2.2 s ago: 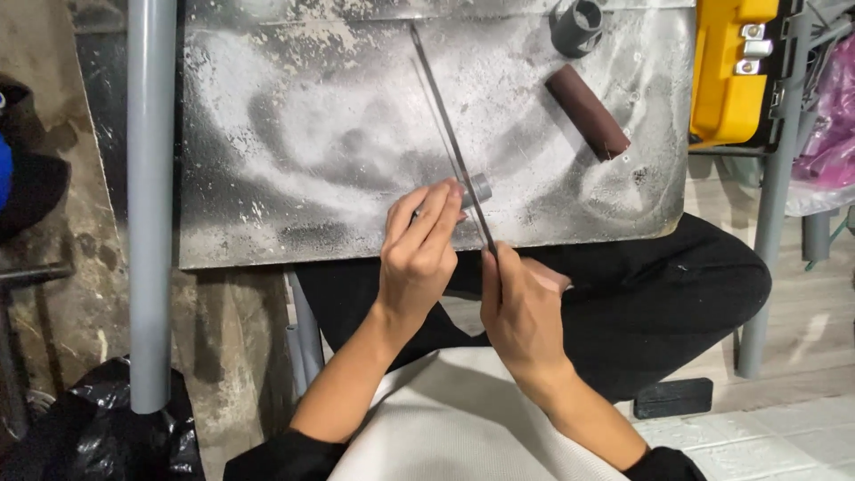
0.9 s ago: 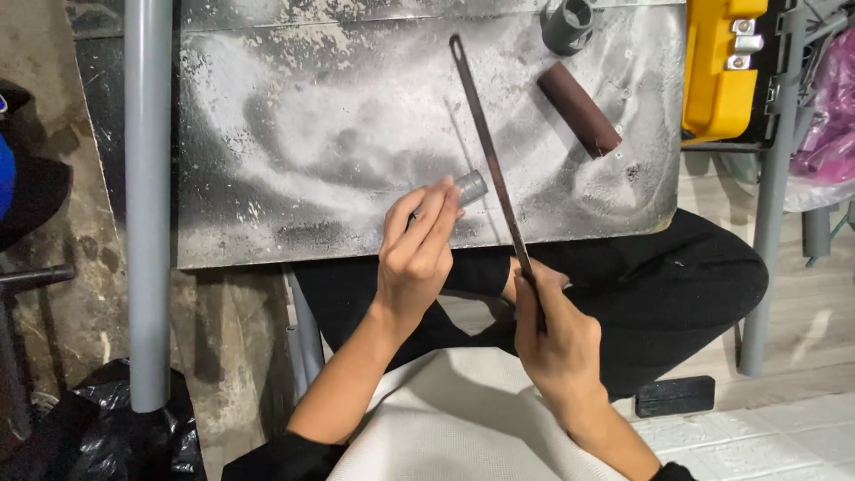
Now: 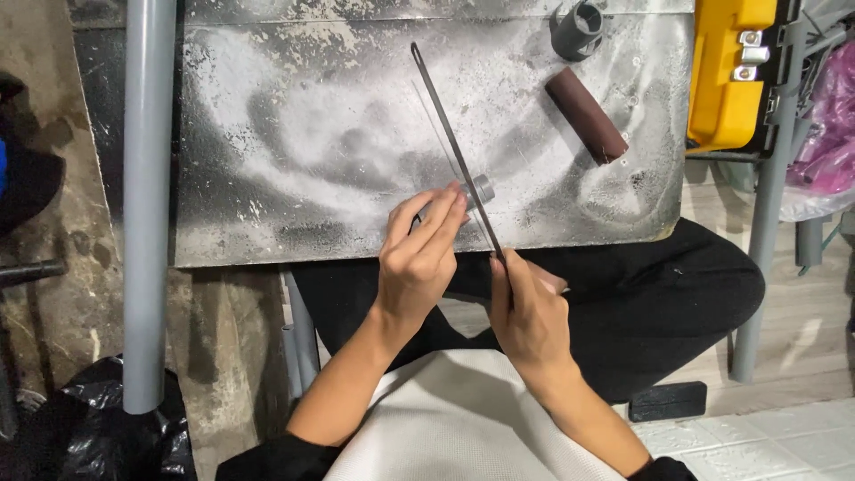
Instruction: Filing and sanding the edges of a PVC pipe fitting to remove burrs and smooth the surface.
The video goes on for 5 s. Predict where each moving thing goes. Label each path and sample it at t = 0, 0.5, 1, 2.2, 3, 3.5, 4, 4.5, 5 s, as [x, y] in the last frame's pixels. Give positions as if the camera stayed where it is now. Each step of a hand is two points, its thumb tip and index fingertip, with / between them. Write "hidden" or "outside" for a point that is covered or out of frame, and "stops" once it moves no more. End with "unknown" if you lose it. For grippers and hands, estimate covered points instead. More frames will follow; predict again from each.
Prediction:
saw blade with black taped handle: [472, 187] [460, 142] [473, 177] [483, 195] [478, 182] [488, 206] [479, 171] [472, 142] [493, 178]
short gray PVC pipe piece: [458, 199] [462, 197] [463, 196] [471, 201] [471, 203] [473, 202] [472, 196] [476, 201] [484, 195]
left hand: [467, 205]/[469, 193] [456, 201]/[470, 189] [453, 201]/[474, 188] [458, 204]/[480, 189] [459, 207]/[481, 192] [457, 204]/[482, 189] [458, 202]/[481, 188] [461, 205]/[484, 192] [469, 202]/[494, 186]
right hand: [491, 258]/[497, 246] [482, 239]/[487, 238] [488, 254]/[491, 257] [499, 267]/[502, 269] [497, 262]/[501, 258] [501, 274]/[505, 267] [493, 254]/[497, 255] [492, 239]/[496, 244] [506, 262]/[510, 275]

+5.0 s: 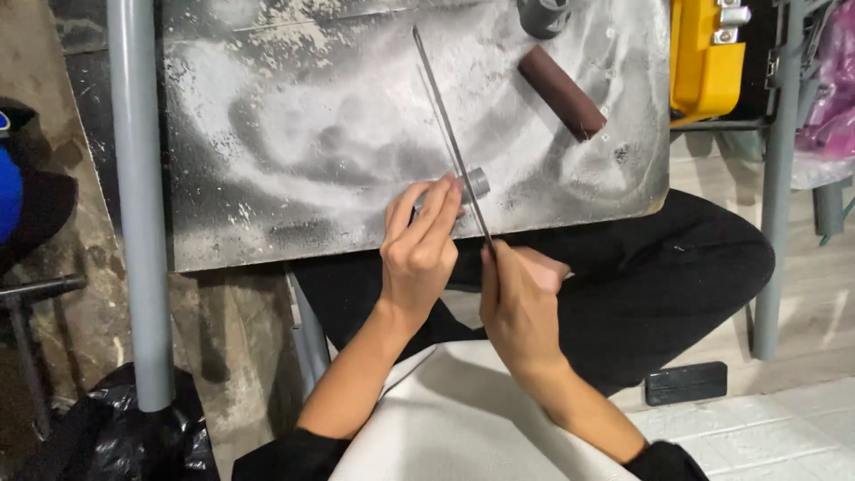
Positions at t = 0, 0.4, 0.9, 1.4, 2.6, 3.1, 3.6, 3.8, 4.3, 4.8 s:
saw blade with black taped handle: [465, 174] [472, 197] [522, 266] [524, 108] [515, 106] stops
short gray PVC pipe piece: [454, 191] [455, 195] [438, 202] [461, 210] [474, 187] [418, 195] [408, 181] [402, 172] [420, 180] [419, 189]
brown sandpaper roll: [561, 92] [561, 92] [561, 92] [561, 92] [561, 92] [584, 87] [463, 187] [527, 54] [479, 149] [475, 175]
left hand: [441, 199]/[462, 181] [447, 213]/[458, 189] [451, 207]/[456, 182] [465, 221]/[455, 204] [445, 208]/[424, 147] [438, 205]/[419, 170] [413, 198]/[418, 172] [401, 196]/[411, 172] [414, 205]/[432, 171] [424, 209]/[414, 162]
right hand: [483, 256]/[489, 269] [494, 277]/[498, 258] [544, 338]/[547, 320] [542, 170]/[572, 141] [503, 180]/[484, 142] [539, 135]/[580, 86] [456, 229]/[463, 211] [510, 115]/[512, 103] [485, 151]/[485, 125] [470, 188]/[475, 174]

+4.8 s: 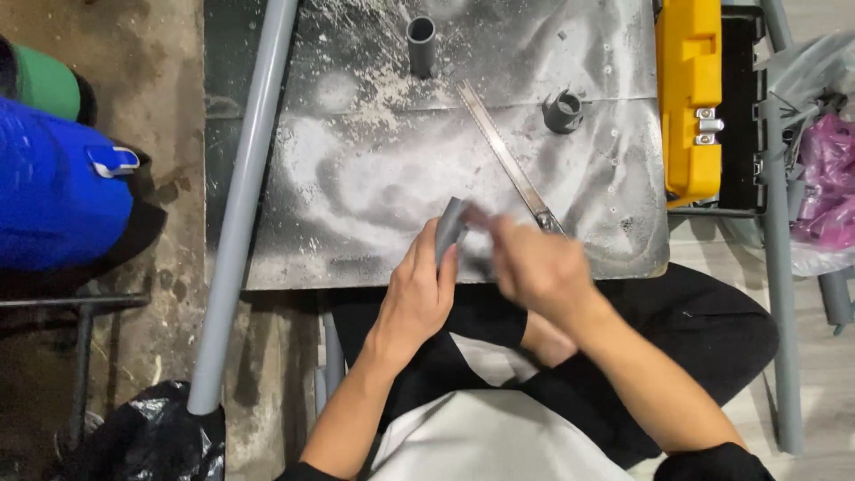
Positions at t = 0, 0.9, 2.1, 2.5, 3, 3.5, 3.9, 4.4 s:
short gray PVC pipe piece: [449, 231] [470, 243] [484, 253] [479, 259] [469, 250] [472, 263] [463, 238] [477, 214]
brown sandpaper roll: [492, 227] [501, 254] [536, 226] [516, 272] [601, 175] [593, 171] stops
left hand: [453, 245]/[446, 212] [456, 261]/[466, 237] [477, 275]/[463, 233] [469, 281]/[471, 249] [451, 271]/[466, 244] [489, 287]/[449, 236] [484, 251]/[457, 233] [440, 224]/[439, 204]
right hand: [489, 226]/[492, 218] [505, 248]/[496, 236] [522, 250]/[522, 241] [512, 266]/[507, 250] [588, 183]/[605, 161] [546, 224]/[569, 209] [546, 230]/[565, 222] [544, 216]/[560, 213]

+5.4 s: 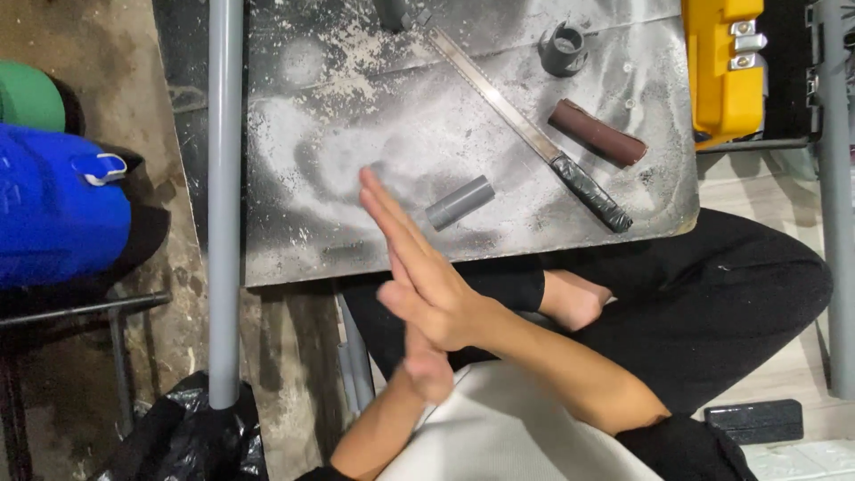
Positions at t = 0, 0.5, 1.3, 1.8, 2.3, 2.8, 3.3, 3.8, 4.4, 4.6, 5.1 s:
saw blade with black taped handle: [530, 131] [530, 131] [530, 131] [443, 178] [346, 156] [380, 211] stops
left hand: [392, 351]/[394, 261] [295, 300]/[298, 199] [424, 359]/[423, 252] [288, 302]/[307, 319] [220, 312]/[231, 302] [264, 299]/[265, 290] [283, 334]/[285, 329] [351, 357]/[347, 334] [352, 322]/[309, 292] [406, 345]/[397, 318] [341, 370]/[348, 357]
right hand: [371, 301]/[357, 209] [354, 356]/[360, 247] [405, 311]/[376, 264] [499, 249]/[501, 232] [402, 187]/[410, 175] [335, 365]/[315, 356] [365, 331]/[370, 320] [417, 275]/[433, 266] [577, 332]/[580, 286] [712, 267]/[735, 243] [648, 354]/[650, 337]

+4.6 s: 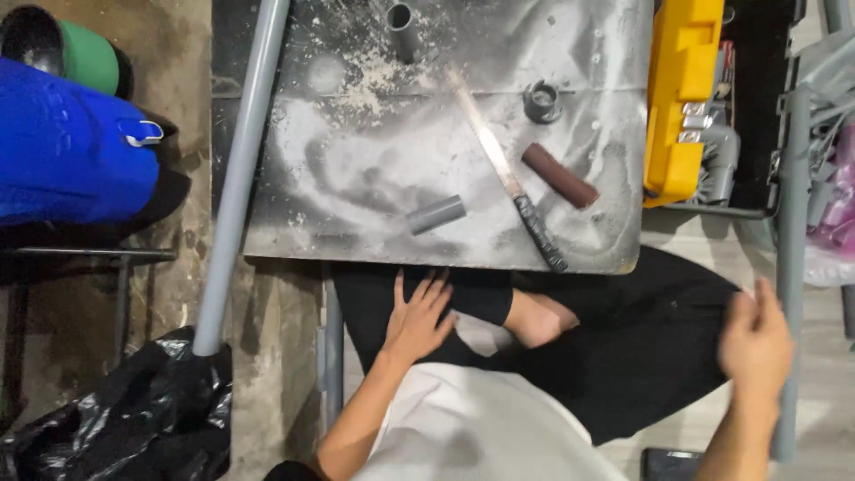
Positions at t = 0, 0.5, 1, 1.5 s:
saw blade with black taped handle: [506, 172] [506, 172] [581, 203] [579, 208]
short gray PVC pipe piece: [436, 214] [436, 214] [516, 233] [518, 208]
left hand: [453, 311]/[450, 285] [411, 305]/[419, 296] [508, 245]/[502, 213] [520, 247]/[510, 186]
right hand: [732, 296]/[751, 284] [672, 352]/[676, 337] [573, 247]/[599, 232] [583, 266]/[595, 265]

